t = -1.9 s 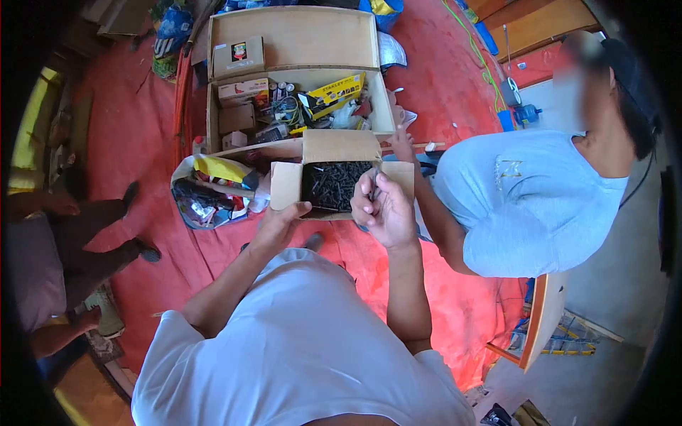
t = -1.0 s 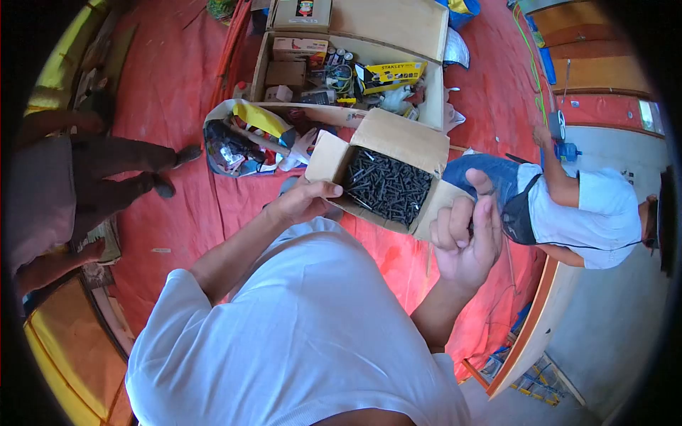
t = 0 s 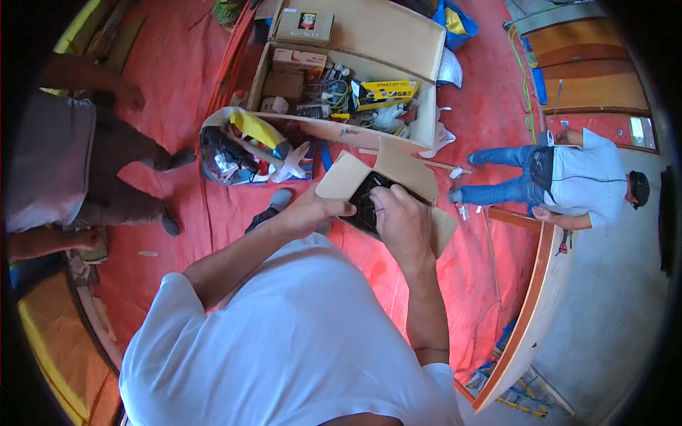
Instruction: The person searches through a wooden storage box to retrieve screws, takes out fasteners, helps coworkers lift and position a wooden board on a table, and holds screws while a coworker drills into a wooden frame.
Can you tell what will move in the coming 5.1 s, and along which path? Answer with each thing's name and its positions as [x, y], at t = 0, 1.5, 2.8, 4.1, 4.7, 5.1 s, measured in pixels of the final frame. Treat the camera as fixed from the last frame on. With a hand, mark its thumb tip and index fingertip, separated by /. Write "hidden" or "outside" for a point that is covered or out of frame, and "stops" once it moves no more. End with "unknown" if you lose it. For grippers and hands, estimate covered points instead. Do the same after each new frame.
white cardboard box of screws: [375, 196] [281, 155] [300, 183] [272, 151] [304, 134] [302, 130]
left hand: [352, 211]/[358, 180] [261, 181]/[256, 151] [280, 199]/[280, 180] [257, 173]/[251, 165] [298, 141]/[290, 145] [295, 133]/[287, 141]
right hand: [381, 199]/[380, 195] [286, 155]/[285, 167] [373, 133]/[331, 125] [325, 97]/[324, 97] [279, 78]/[278, 78] [272, 79]/[273, 79]

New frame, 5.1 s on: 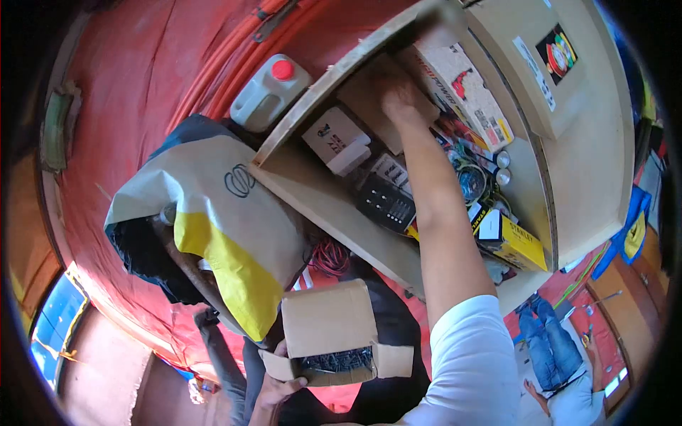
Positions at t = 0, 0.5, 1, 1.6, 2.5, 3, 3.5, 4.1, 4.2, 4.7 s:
white cardboard box of screws: [334, 351] [396, 212] [419, 184] [449, 290] outside outside outside [505, 399] [503, 392] [484, 339]
left hand: [310, 384]/[296, 336] [361, 246]/[349, 228] [398, 194]/[388, 169] [429, 317]/[420, 282] outside outside outside [499, 409]/[496, 396] [497, 403]/[492, 391] [481, 356]/[479, 328]
right hand: [379, 78]/[381, 75] [520, 242]/[511, 245] [456, 221]/[454, 214] [451, 334]/[444, 307] outside outside outside [500, 412]/[505, 409] [500, 404]/[505, 401] [485, 320]/[482, 315]

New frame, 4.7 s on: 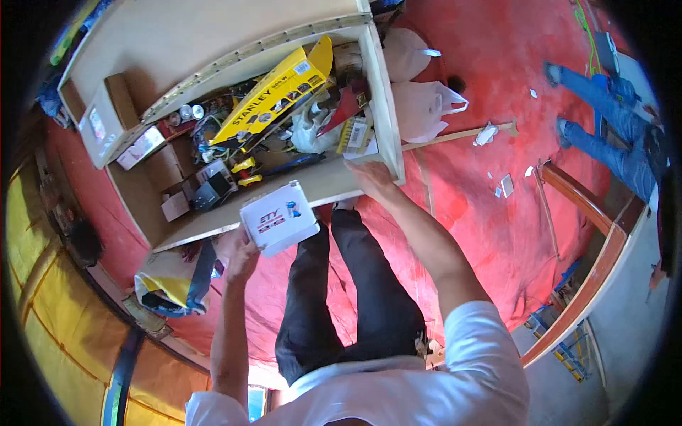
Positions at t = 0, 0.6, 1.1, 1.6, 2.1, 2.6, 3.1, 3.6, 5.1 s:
white cardboard box of screws: [279, 217] [305, 182] [326, 166] [324, 145] [362, 148] [366, 146] [365, 146] [365, 146] hidden
small yellow pack with barcode label: [356, 135] [356, 136] [378, 160] [360, 170] [366, 164] hidden hidden hidden hidden
left hand: [262, 244]/[257, 216] [288, 197]/[289, 178] [310, 178]/[310, 161] [304, 158]/[312, 154] [342, 160]/[339, 155] [354, 155]/[352, 149] [345, 160]/[337, 158] [367, 219]/[400, 224] [479, 408]/[469, 412]
right hand: [356, 170]/[355, 167] [346, 156]/[349, 158] [359, 168]/[363, 171] [365, 169]/[367, 171] [351, 187]/[354, 192] [365, 187]/[366, 187] [355, 150]/[360, 153] [373, 275]/[377, 268] outside

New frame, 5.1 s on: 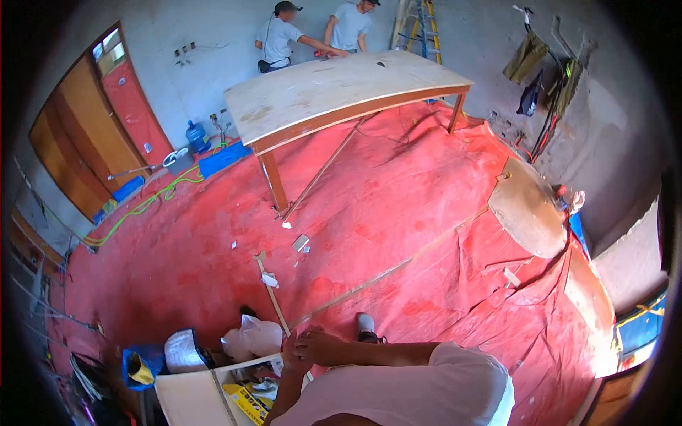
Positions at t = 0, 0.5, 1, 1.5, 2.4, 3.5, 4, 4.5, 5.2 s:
handful of black screws: hidden hidden hidden [339, 176] hidden [390, 95] [388, 90] [379, 94] [342, 150]
left hand: [294, 330]/[311, 327] [322, 270]/[343, 263] [351, 222]/[372, 228] [335, 172]/[344, 174] [378, 122]/[382, 123] [389, 94]/[392, 95] [387, 90]/[390, 92] [378, 93]/[381, 94] [341, 149]/[343, 149]
right hand: [304, 357]/[299, 354] [342, 288]/[330, 285] [360, 243]/[350, 235] [340, 172]/[341, 170] [380, 122]/[381, 119] [404, 93]/[405, 93] [390, 88]/[388, 90] [381, 93]/[378, 95] [352, 121]/[349, 124]

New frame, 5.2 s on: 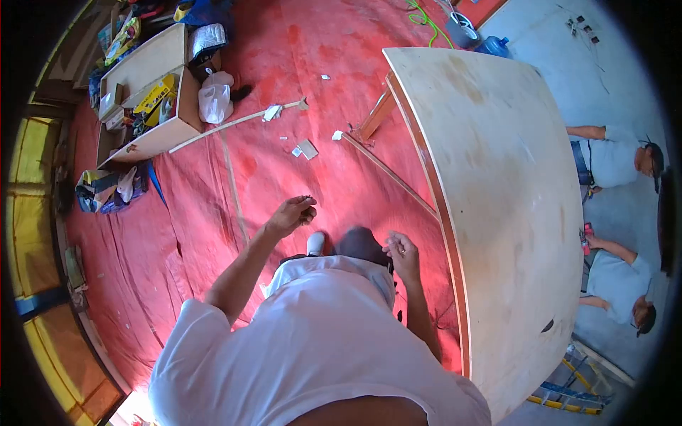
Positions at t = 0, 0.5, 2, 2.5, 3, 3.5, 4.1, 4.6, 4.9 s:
handful of black screws: [308, 199] [261, 112] hidden hidden [547, 36] [544, 28] [540, 19] [525, 6] [529, 22]
wooden table with plywood top: [506, 208] [506, 208] [506, 208] [509, 199] [514, 187] [521, 178] [515, 178] [515, 184] [504, 187]
left hand: [310, 199]/[315, 204] [263, 110]/[266, 113] [492, 26]/[491, 28] [552, 42]/[554, 48] [546, 36]/[546, 41] [547, 28]/[549, 34] [542, 21]/[544, 21] [526, 7]/[529, 7] outside
right hand: [390, 240]/[390, 234] [402, 67]/[399, 68] [396, 47]/[408, 57] [387, 66]/[381, 70] [449, 38]/[460, 45] [452, 44]/[466, 48] [436, 46]/[451, 51] [460, 24]/[465, 28] [484, 7]/[485, 12]

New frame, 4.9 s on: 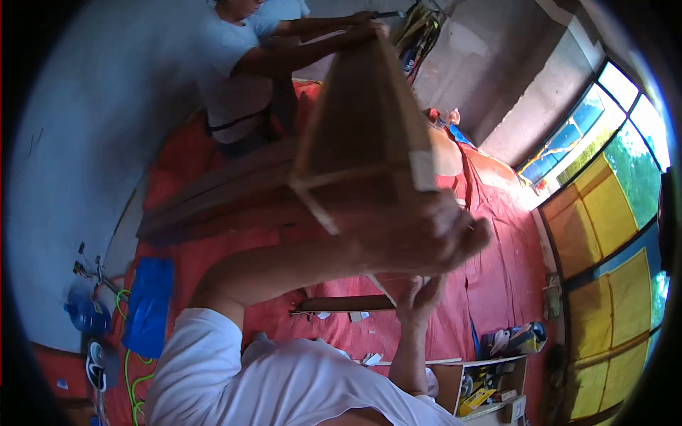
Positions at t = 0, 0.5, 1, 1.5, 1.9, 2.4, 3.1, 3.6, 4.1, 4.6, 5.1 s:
handful of black screws: [279, 190] [230, 184] [322, 191] [393, 197] [437, 213] [383, 214] [281, 215] [191, 215] [186, 182] [231, 132] [276, 113]
wooden table with plywood top: [373, 144] [446, 160] [464, 178] [470, 191] [473, 202] [468, 216] [448, 212] stops
left hand: [451, 248]/[460, 233] [234, 185]/[240, 177] [323, 197]/[323, 184] [391, 201]/[392, 191] [434, 217]/[436, 206] [470, 260]/[469, 249] [290, 221]/[295, 218] [189, 215]/[199, 215] [185, 183]/[191, 185] [232, 134]/[235, 138] [277, 110]/[277, 116]
right hand: [418, 276]/[436, 253] [495, 276]/[488, 273] [518, 279]/[511, 273] [521, 280]/[512, 277] [519, 286]/[514, 285] [516, 296]/[514, 296] [351, 317]/[346, 315] [205, 214]/[204, 214] [192, 176]/[191, 176] [238, 129]/[237, 129] [280, 113]/[280, 114]

